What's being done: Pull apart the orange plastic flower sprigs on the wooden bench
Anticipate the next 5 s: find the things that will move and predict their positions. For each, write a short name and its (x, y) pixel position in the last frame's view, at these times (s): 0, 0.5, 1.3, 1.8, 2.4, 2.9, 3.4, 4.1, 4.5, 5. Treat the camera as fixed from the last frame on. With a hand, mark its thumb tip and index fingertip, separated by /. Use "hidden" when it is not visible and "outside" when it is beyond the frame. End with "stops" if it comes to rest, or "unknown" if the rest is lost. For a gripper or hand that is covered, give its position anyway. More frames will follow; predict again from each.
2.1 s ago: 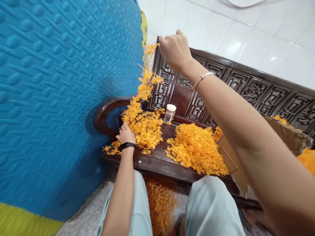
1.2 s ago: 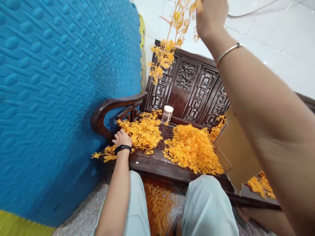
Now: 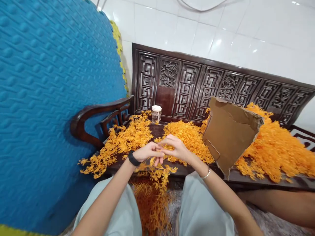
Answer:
orange plastic flower sprig: (157, 173) (164, 178) (174, 204) (154, 196) (151, 162) (154, 168) (158, 158) (154, 171) stops
left hand: (167, 156)/(165, 160) (179, 153)/(177, 159) (185, 168)/(184, 165) (166, 161)/(166, 159) (165, 147)/(161, 151) (164, 145)/(160, 159) (169, 139)/(170, 146) (172, 179)/(166, 186) (169, 176)/(163, 184) (169, 164)/(166, 170)
right hand: (161, 151)/(159, 146) (178, 152)/(175, 143) (189, 173)/(186, 163) (175, 165)/(172, 160) (175, 142)/(169, 137) (171, 143)/(171, 144) (174, 131)/(174, 134) (191, 128)/(192, 126) (172, 133)/(172, 132) (166, 139)/(165, 142)

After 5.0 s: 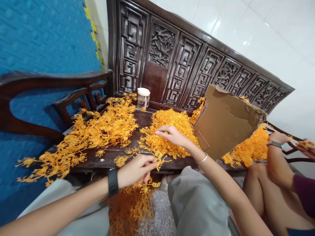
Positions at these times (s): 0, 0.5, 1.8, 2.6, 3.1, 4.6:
orange plastic flower sprig: (138, 174) (144, 174) (144, 175) (144, 175) (149, 176) (147, 175)
left hand: (161, 164)/(155, 172) (159, 167)/(150, 178) (164, 158)/(156, 166) (166, 165)/(162, 175) (166, 170)/(157, 181) (164, 160)/(159, 168)
right hand: (157, 133)/(155, 136) (163, 155)/(162, 156) (162, 131)/(160, 132) (172, 161)/(175, 162) (198, 133)/(199, 136) (166, 171)/(161, 162)

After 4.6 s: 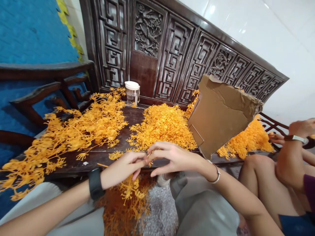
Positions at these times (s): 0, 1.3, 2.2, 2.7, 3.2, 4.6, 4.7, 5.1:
orange plastic flower sprig: (131, 180) (132, 175) (128, 179) (125, 184) (125, 184) (127, 181) (132, 177) (125, 184)
left hand: (152, 161)/(146, 169) (157, 158)/(149, 164) (150, 174)/(143, 182) (151, 173)/(143, 180) (145, 161)/(143, 166) (150, 151)/(151, 151) (149, 150)/(151, 150) (151, 149)/(145, 161)
right hand: (152, 174)/(147, 164) (154, 155)/(156, 156) (195, 129)/(195, 128) (184, 115)/(183, 117) (176, 108)/(176, 107) (129, 176)/(143, 171) (135, 170)/(142, 169) (153, 163)/(151, 158)

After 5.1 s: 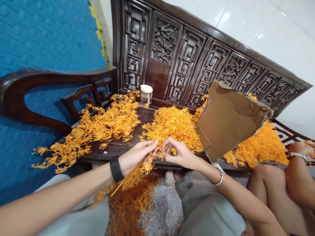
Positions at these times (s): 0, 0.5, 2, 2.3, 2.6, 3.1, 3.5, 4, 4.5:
orange plastic flower sprig: (140, 169) (151, 163) (150, 143) (146, 151) (147, 153) (162, 154) (156, 154) (140, 151) (141, 152)
left hand: (163, 143)/(157, 153) (165, 135)/(157, 142) (157, 122)/(163, 126) (162, 128)/(164, 124) (161, 128)/(162, 125) (165, 130)/(165, 140) (165, 126)/(156, 138) (154, 128)/(153, 136) (151, 129)/(148, 138)
right hand: (164, 156)/(162, 151) (168, 138)/(168, 139) (161, 134)/(158, 135) (151, 146)/(157, 140) (159, 141)/(164, 141) (167, 134)/(170, 136) (185, 114)/(187, 119) (184, 106)/(188, 108) (185, 108)/(187, 108)

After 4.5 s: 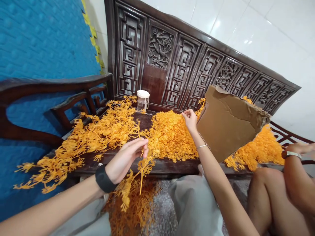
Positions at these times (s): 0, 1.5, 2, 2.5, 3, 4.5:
orange plastic flower sprig: (140, 165) (137, 159) (136, 160) (142, 158) (133, 171) (136, 168)
left hand: (150, 140)/(146, 150) (149, 143)/(148, 149) (149, 141)/(145, 150) (155, 137)/(149, 147) (141, 146)/(132, 159) (142, 152)/(129, 167)
right hand: (183, 113)/(185, 114) (161, 138)/(166, 139) (163, 139)/(168, 142) (170, 128)/(174, 132) (185, 117)/(186, 117) (158, 160)/(154, 158)

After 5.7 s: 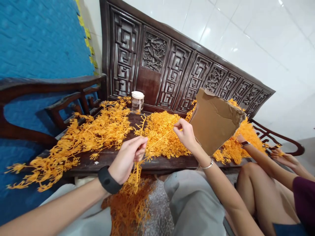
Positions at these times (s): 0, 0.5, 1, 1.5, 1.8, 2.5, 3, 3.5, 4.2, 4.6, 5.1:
orange plastic flower sprig: (140, 155) (124, 171) (117, 173) (119, 159) (118, 163) (122, 156) (122, 154) (121, 157) (124, 164) (125, 164) (99, 181)
left hand: (147, 140)/(138, 153) (137, 151)/(126, 169) (134, 145)/(123, 160) (130, 140)/(120, 153) (130, 139)/(121, 153) (129, 136)/(118, 154) (124, 135)/(116, 152) (123, 137)/(113, 154) (126, 138)/(116, 155) (124, 143)/(112, 159) (110, 152)/(93, 171)
right hand: (182, 126)/(181, 127) (179, 120)/(178, 120) (178, 114)/(177, 114) (174, 114)/(173, 114) (173, 114)/(172, 114) (170, 115)/(169, 117) (155, 131)/(155, 132) (149, 130)/(141, 131) (160, 137)/(162, 141) (173, 129)/(175, 133) (184, 119)/(184, 120)

